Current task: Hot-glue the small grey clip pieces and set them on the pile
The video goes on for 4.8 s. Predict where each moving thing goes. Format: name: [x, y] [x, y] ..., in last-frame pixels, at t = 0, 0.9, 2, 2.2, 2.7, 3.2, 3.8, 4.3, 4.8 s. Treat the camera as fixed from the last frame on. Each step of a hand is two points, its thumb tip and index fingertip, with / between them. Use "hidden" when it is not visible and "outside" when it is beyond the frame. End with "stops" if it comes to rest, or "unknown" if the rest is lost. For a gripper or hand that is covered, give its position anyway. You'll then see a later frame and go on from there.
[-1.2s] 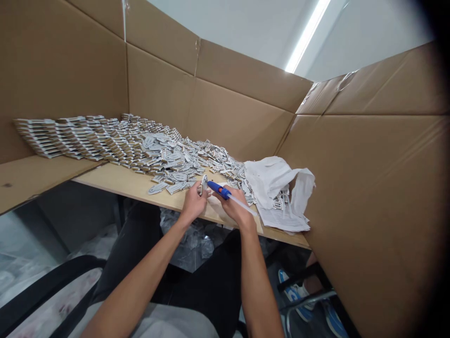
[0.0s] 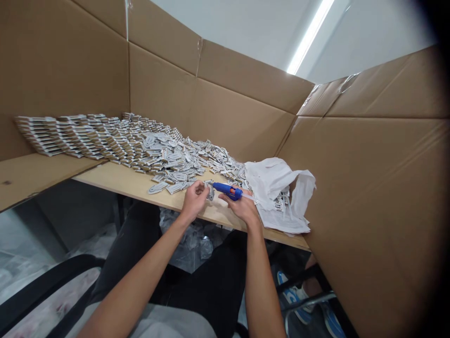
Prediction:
small grey clip piece: [209, 190] [209, 190] [208, 191] [208, 191] [209, 190] [166, 176] [171, 155] [177, 146] [181, 139]
left hand: [211, 188]/[205, 192] [211, 188]/[206, 192] [209, 188]/[204, 192] [209, 188]/[204, 192] [211, 189]/[209, 191] [172, 173]/[173, 170] [176, 159]/[178, 156] unknown

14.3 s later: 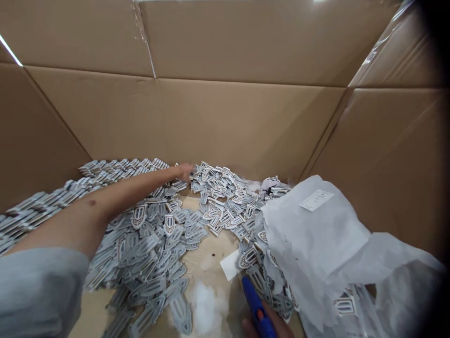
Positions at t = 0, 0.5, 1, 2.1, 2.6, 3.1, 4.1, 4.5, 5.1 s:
blue hot glue gun: hidden hidden [258, 312] [258, 312] [260, 315] [270, 302] [289, 333] [273, 337] [254, 317]
small bunch of grey clip pieces: hidden hidden hidden hidden hidden hidden [247, 248] [234, 284] outside
heap of loose grey clip pieces: [224, 193] [224, 195] [232, 199] [237, 206] [241, 218] [239, 236] [230, 304] stops

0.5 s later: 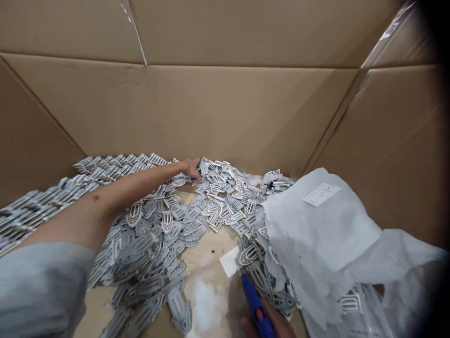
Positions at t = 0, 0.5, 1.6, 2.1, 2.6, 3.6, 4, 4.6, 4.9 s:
blue hot glue gun: hidden [258, 308] [257, 310] [259, 314] [271, 301] [290, 335] outside [253, 315] [254, 304]
small bunch of grey clip pieces: hidden hidden hidden hidden hidden [246, 246] [232, 283] outside outside
heap of loose grey clip pieces: [224, 190] [231, 194] [237, 202] [241, 215] [238, 236] [227, 322] stops
left hand: [203, 182]/[201, 159] [222, 189]/[220, 167] [230, 228]/[229, 183] [240, 221]/[236, 192] unknown

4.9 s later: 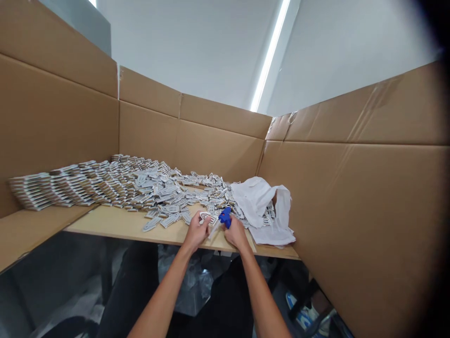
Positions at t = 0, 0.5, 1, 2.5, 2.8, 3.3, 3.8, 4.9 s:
blue hot glue gun: [226, 217] [233, 211] [227, 208] [227, 209] [232, 208] [233, 208] [222, 213] [226, 211]
right hand: [225, 227]/[225, 222] [225, 218]/[228, 216] [224, 218]/[226, 215] [221, 217]/[224, 216] [228, 213]/[230, 214] [231, 214]/[231, 213] [219, 217]/[221, 218] [216, 218]/[222, 217]

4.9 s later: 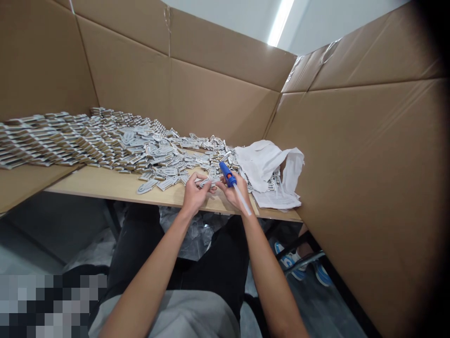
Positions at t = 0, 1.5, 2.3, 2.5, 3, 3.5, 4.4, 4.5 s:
blue hot glue gun: [228, 175] [224, 180] [224, 180] [224, 180] [222, 180] [213, 185] [227, 180] [226, 179]
left hand: [215, 181]/[206, 179] [213, 180]/[208, 174] [212, 180]/[207, 173] [212, 179]/[207, 173] [212, 179]/[207, 173] [213, 179]/[208, 172] [207, 176]/[204, 177] [207, 176]/[204, 178]
right hand: [217, 181]/[223, 181] [218, 186]/[224, 193] [217, 186]/[225, 195] [217, 185]/[224, 195] [215, 186]/[221, 192] [216, 192]/[216, 191] [221, 186]/[226, 193] [220, 186]/[225, 193]

